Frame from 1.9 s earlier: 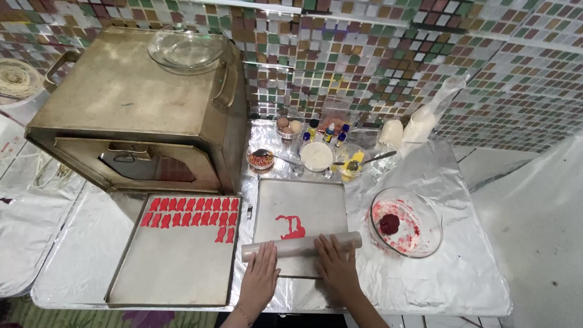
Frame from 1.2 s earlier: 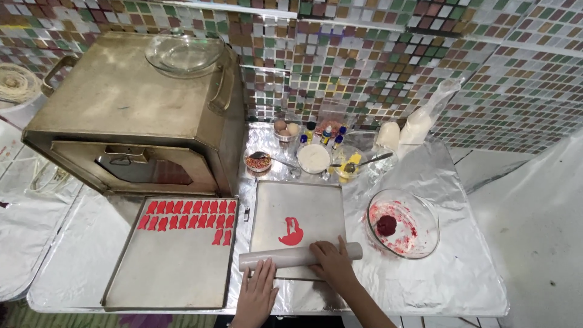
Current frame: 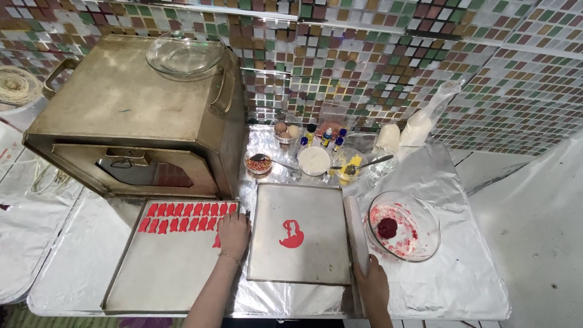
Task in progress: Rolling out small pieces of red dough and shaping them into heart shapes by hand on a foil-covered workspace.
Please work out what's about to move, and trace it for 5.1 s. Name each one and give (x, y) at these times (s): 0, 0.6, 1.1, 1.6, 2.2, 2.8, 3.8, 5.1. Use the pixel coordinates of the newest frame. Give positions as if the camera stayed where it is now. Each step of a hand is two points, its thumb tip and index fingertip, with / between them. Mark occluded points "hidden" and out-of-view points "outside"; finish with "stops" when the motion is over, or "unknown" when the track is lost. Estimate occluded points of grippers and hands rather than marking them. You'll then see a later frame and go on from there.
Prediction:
small metal cookie cutter: (248, 215) (250, 215) (293, 243) (288, 243) (289, 246) (291, 244) stops
left hand: (249, 223)/(242, 221) (248, 220)/(243, 220) (288, 250)/(286, 243) (286, 252)/(282, 246) (287, 254)/(285, 242) (287, 252)/(285, 240) (285, 251)/(282, 239) (289, 248)/(285, 238)
right hand: (356, 264)/(371, 255) (356, 264)/(372, 256) (356, 264)/(372, 255) (355, 265)/(373, 256) (293, 259)/(295, 236) (298, 252)/(297, 240) (297, 245)/(295, 236) (307, 238)/(303, 229)

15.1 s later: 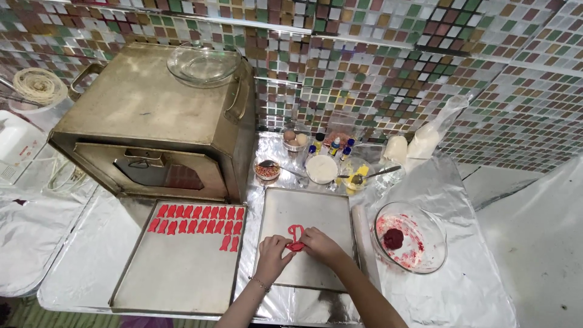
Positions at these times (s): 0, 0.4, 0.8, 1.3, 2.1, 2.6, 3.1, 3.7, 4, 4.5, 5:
small metal cookie cutter: (295, 245) (294, 245) (293, 245) (310, 236) (333, 242) hidden hidden hidden hidden hidden hidden
left hand: (294, 255)/(292, 242) (293, 255)/(291, 243) (292, 253)/(290, 244) (292, 254)/(291, 244) (289, 249)/(289, 243) (291, 251)/(292, 245) (290, 247)/(291, 245) (291, 243)/(289, 243) (289, 247)/(288, 244) (293, 253)/(292, 250) (296, 245)/(298, 236)
right hand: (305, 251)/(302, 244) (296, 253)/(295, 244) (297, 250)/(294, 244) (313, 241)/(313, 232) (302, 242)/(298, 239) (302, 245)/(299, 244) (301, 242)/(298, 240) (301, 245)/(297, 239) (300, 244)/(296, 240) (305, 245)/(302, 241) (306, 236)/(302, 233)

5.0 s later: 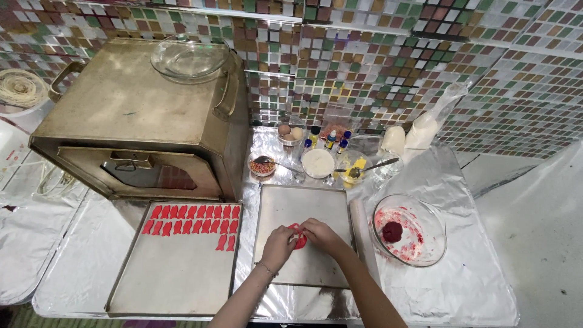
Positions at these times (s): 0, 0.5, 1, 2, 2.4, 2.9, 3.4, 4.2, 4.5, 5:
left hand: (295, 241)/(296, 232) (297, 240)/(298, 237) (298, 234)/(299, 233) (299, 233)/(300, 230) (299, 232)/(300, 230) (297, 230)/(299, 227) (296, 229)/(299, 226) (299, 230)/(301, 226) (298, 230)/(300, 225) (295, 232)/(297, 227)
right hand: (304, 232)/(300, 229) (305, 234)/(302, 227) (305, 229)/(306, 216) (311, 227)/(312, 215) stops

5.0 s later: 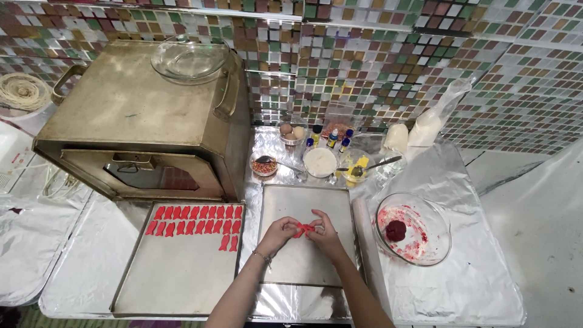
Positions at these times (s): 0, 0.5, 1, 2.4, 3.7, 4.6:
flattened red dough piece: (304, 228) (308, 231) (310, 228) (319, 233) stops
red fish-shaped dough cutout: hidden (297, 235) (295, 234) (289, 231) (214, 236) (217, 235)
left hand: (297, 231)/(300, 226) (299, 230)/(300, 229) (297, 230)/(298, 228) (280, 231)/(282, 228) (215, 239)/(212, 231) (217, 231)/(215, 224)
right hand: (308, 234)/(312, 212) (308, 235)/(307, 221) (314, 231)/(312, 225) (292, 239)/(293, 232) (339, 235)/(337, 230) (325, 239)/(328, 228)

